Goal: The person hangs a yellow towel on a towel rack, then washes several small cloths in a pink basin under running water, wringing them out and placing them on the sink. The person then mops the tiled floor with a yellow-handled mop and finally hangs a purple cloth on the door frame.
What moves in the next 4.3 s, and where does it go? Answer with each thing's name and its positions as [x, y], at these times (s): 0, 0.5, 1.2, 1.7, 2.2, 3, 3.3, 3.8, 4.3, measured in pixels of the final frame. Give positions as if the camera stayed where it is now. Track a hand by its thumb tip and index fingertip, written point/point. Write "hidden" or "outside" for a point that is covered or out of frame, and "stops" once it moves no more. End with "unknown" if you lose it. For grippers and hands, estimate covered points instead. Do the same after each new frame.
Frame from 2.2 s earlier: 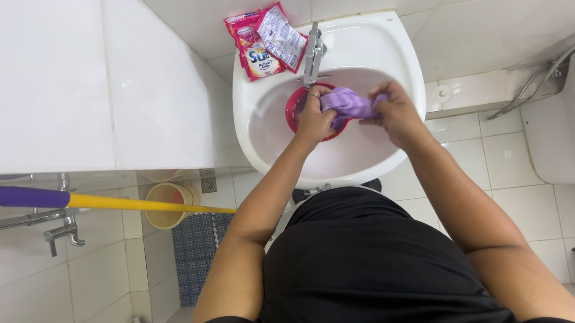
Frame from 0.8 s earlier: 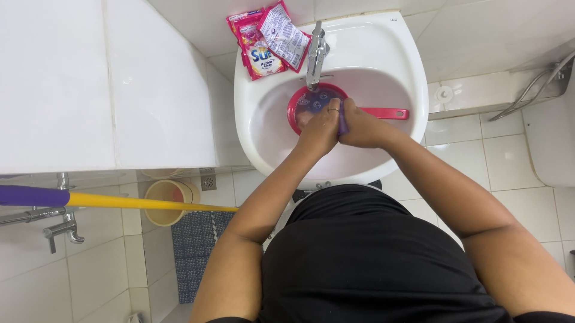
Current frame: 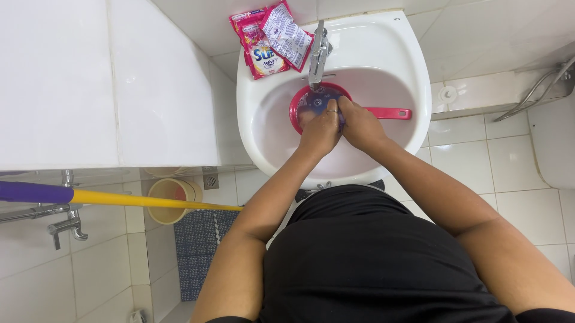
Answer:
purple cloth: [341, 120] [361, 46] [360, 38] stops
blue cloth: [321, 100] [321, 100] [323, 105] [338, 110] [345, 107] [352, 117] [354, 124] [345, 131] [360, 88]
left hand: [338, 128]/[332, 103] [333, 129]/[325, 96] [322, 128]/[321, 118] [342, 130]/[326, 95] [335, 107]/[331, 86] [352, 132]/[345, 106] [343, 127]/[344, 112] [339, 137]/[334, 122] [345, 120]/[334, 93]
right hand: [344, 119]/[344, 109] [378, 57]/[383, 32] [336, 125]/[338, 124] [343, 101]/[343, 98] [357, 128]/[353, 89] [346, 116]/[360, 107] [352, 146]/[355, 111] [349, 133]/[350, 121] [360, 102]/[374, 77]

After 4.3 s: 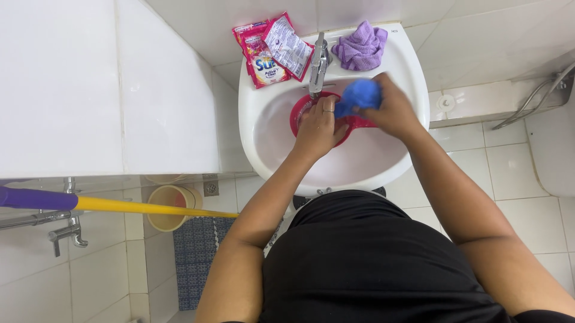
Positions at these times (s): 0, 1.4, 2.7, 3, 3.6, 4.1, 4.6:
blue cloth: [359, 96] [394, 64] stops
light orange cloth: hidden [339, 113] [342, 128] [341, 115] [350, 32] [360, 36] [360, 36]
pink plastic dipper with handle: [321, 119] [321, 119] [321, 119] [321, 119] [321, 119] [321, 119] [328, 130]
left hand: [344, 128]/[334, 101] [332, 114]/[323, 119] [339, 137]/[335, 122] [338, 133]/[330, 99] [338, 152]/[327, 135] [330, 152]/[324, 146] [290, 126]/[289, 127]
right hand: [359, 110]/[373, 86] [340, 122]/[340, 101] [348, 136]/[347, 124] [351, 119]/[351, 106] [354, 63]/[364, 20] [346, 130]/[360, 124] [357, 145]/[372, 142]

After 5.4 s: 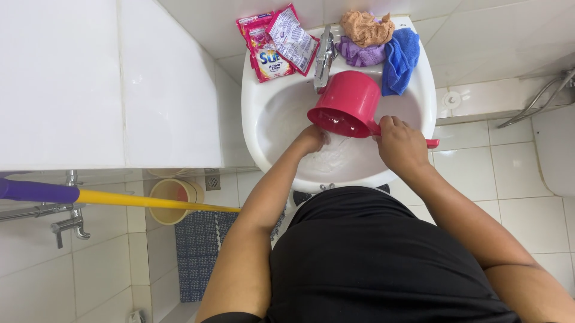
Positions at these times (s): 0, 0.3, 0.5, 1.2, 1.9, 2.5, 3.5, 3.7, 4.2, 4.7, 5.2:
purple cloth: [360, 54] [360, 54] [360, 54] [360, 54] [360, 54] [360, 54] [360, 54] [360, 54] [354, 59] [378, 70] [312, 139]
blue cloth: [401, 59] [401, 59] [401, 59] [401, 59] [401, 59] [401, 59] [401, 59] [401, 59] [408, 60] [358, 110] hidden
light orange cloth: [367, 28] [367, 28] [367, 28] [367, 28] [367, 28] [367, 28] [355, 29] [356, 24] [356, 35] [409, 50] [327, 115]
pink plastic dipper with handle: [345, 105] [350, 99] [357, 95] [366, 100] [327, 128] [325, 121] stops
left hand: [324, 137]/[325, 141] [331, 128]/[326, 137] [324, 126]/[320, 132] [303, 86]/[301, 78] [304, 115]/[301, 109] [299, 114]/[297, 104] [294, 110]/[291, 101] [309, 109]/[307, 104] [327, 117]/[325, 114] [319, 112]/[320, 106] [313, 103]/[318, 102]
right hand: [376, 137]/[386, 131] [382, 134]/[392, 128] [391, 130]/[401, 125] [403, 132]/[414, 119] [362, 140]/[368, 129] [339, 103]/[346, 74] [365, 56]/[367, 19] [369, 44]/[371, 20] [378, 63]/[370, 39] [387, 81]/[407, 67] [327, 132]/[335, 117]

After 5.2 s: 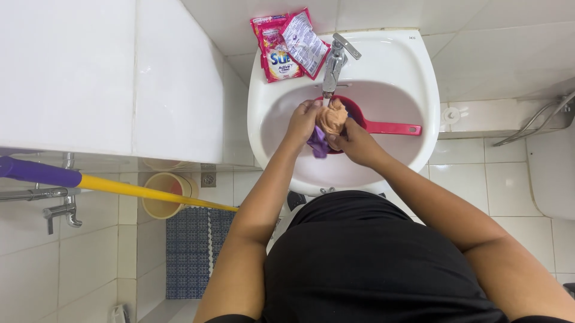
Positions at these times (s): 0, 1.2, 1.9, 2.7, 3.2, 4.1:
purple cloth: [318, 141] [330, 139] stops
left hand: [319, 106]/[324, 105] [329, 118]/[316, 97] [308, 111]/[303, 102] [289, 101]/[285, 99] [320, 113]/[315, 95] [322, 135]/[322, 137]
right hand: [332, 136]/[341, 121] [331, 103]/[324, 92] [345, 104]/[343, 100] [355, 104]/[352, 98] [339, 100]/[332, 97] [334, 131]/[330, 131]

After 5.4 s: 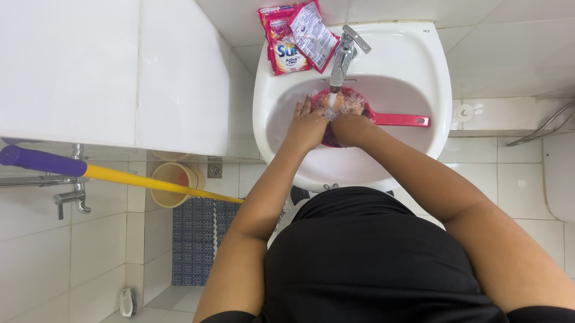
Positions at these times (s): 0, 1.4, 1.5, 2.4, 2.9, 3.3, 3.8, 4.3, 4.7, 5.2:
purple cloth: hidden [343, 112] [344, 112] [347, 125] [350, 112] [391, 49] [395, 56] stops
left hand: [318, 126]/[322, 118] [341, 113]/[340, 97] [344, 114]/[340, 99] [339, 113]/[342, 104] [346, 122]/[345, 98] [334, 132]/[335, 116] [342, 110]/[341, 107] [331, 117]/[320, 111] [348, 115]/[340, 102] [353, 128]/[348, 101]
right hand: [339, 136]/[339, 134] [351, 125]/[346, 103] [353, 122]/[350, 101] [355, 124]/[350, 107] [360, 114]/[357, 104] [392, 72]/[412, 36] [357, 123]/[355, 94] [354, 109]/[349, 99] [355, 105]/[359, 84] [355, 137]/[352, 95]

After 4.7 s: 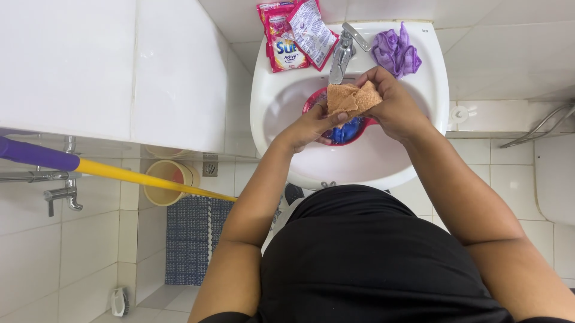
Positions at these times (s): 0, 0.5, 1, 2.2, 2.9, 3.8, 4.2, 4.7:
blue cloth: [346, 131] [346, 131] [346, 131] [345, 121] [345, 108] [358, 115] [372, 111] [435, 20]
light orange cloth: [351, 99] [354, 110] [352, 129] [401, 40] [396, 30] [396, 30] [396, 30] hidden
left hand: [347, 115]/[339, 101] [352, 127]/[347, 101] [350, 142]/[348, 117] [348, 132]/[345, 108] [330, 113]/[336, 100] [352, 134]/[347, 109] [358, 123]/[359, 110] [404, 42]/[420, 24]
right hand: [355, 105]/[359, 83] [354, 137]/[351, 95] [355, 142]/[346, 105] [391, 66]/[415, 36] [359, 121]/[350, 91] [352, 137]/[352, 107] [367, 124]/[372, 107] [406, 44]/[428, 26]

